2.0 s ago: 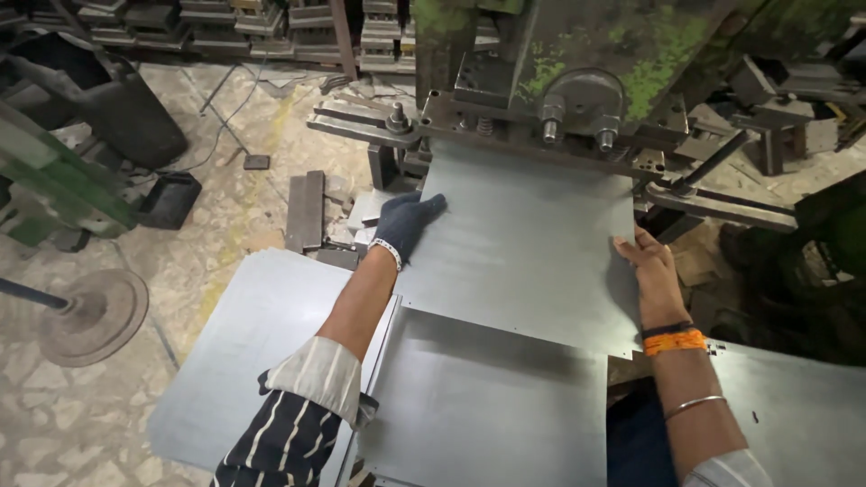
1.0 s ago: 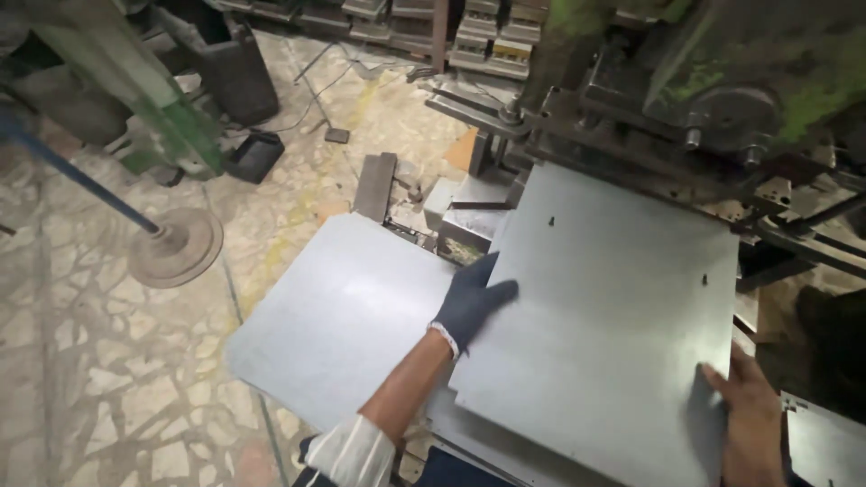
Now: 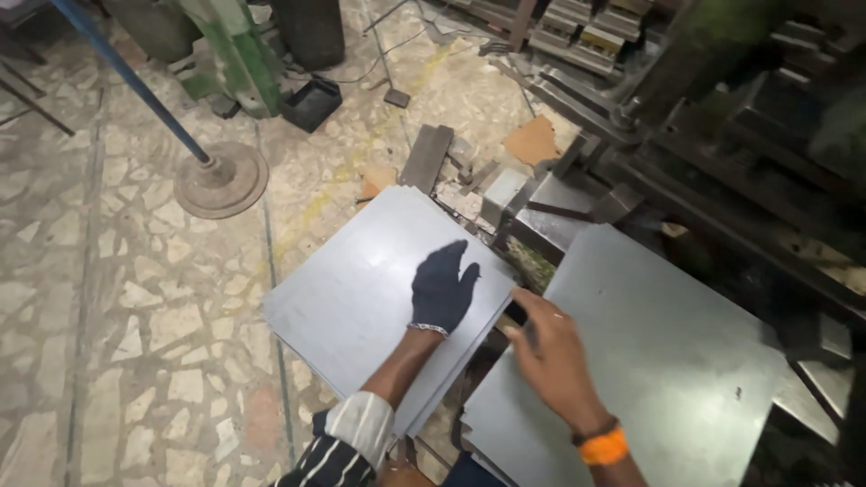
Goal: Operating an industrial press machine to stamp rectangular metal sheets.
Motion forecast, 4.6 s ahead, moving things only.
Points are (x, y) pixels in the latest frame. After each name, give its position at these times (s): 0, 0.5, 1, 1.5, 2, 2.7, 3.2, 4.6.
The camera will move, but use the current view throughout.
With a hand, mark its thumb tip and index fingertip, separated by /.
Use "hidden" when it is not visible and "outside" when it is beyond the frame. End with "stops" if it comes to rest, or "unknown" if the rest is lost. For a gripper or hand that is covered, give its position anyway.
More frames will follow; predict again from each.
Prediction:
rectangular gray metal sheet: (382, 300) (379, 301) (374, 298) (376, 279) (365, 293) (365, 313) (365, 300) (556, 327)
left hand: (474, 268)/(463, 243) (355, 233)/(319, 228) (362, 230)/(315, 214) (338, 209)/(318, 218) (363, 227)/(322, 207) (347, 243)/(314, 249) (344, 227)/(314, 223) (404, 282)/(414, 268)
right hand: (511, 332)/(513, 292) (456, 311)/(455, 294) (464, 314)/(462, 301) (465, 311)/(463, 301) (466, 308)/(462, 298) (468, 314)/(466, 304) (470, 313)/(469, 304) (664, 385)/(674, 360)

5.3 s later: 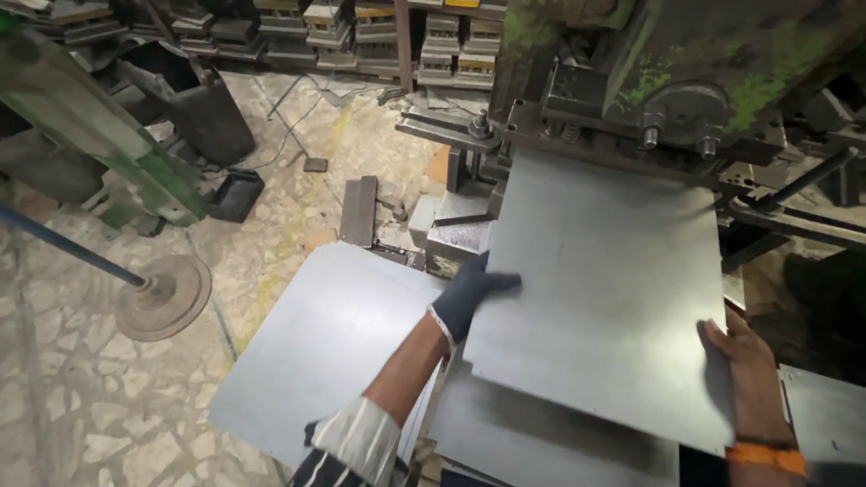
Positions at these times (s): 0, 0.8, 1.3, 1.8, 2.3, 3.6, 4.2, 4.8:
rectangular gray metal sheet: (605, 288) (586, 250) (583, 249) (580, 244) (579, 242) (547, 350) (546, 360) (533, 359)
left hand: (512, 285)/(518, 265) (505, 218)/(498, 229) (504, 217)/(502, 217) (499, 211)/(488, 221) (497, 208)/(490, 223) (434, 279)/(433, 270) (499, 291)/(459, 250) (393, 257)/(383, 257)
right hand: (710, 329)/(705, 309) (682, 262)/(678, 245) (682, 256)/(678, 246) (672, 248)/(668, 238) (668, 246)/(664, 237) (642, 371)/(673, 354) (611, 334)/(668, 318) (583, 327)/(622, 288)

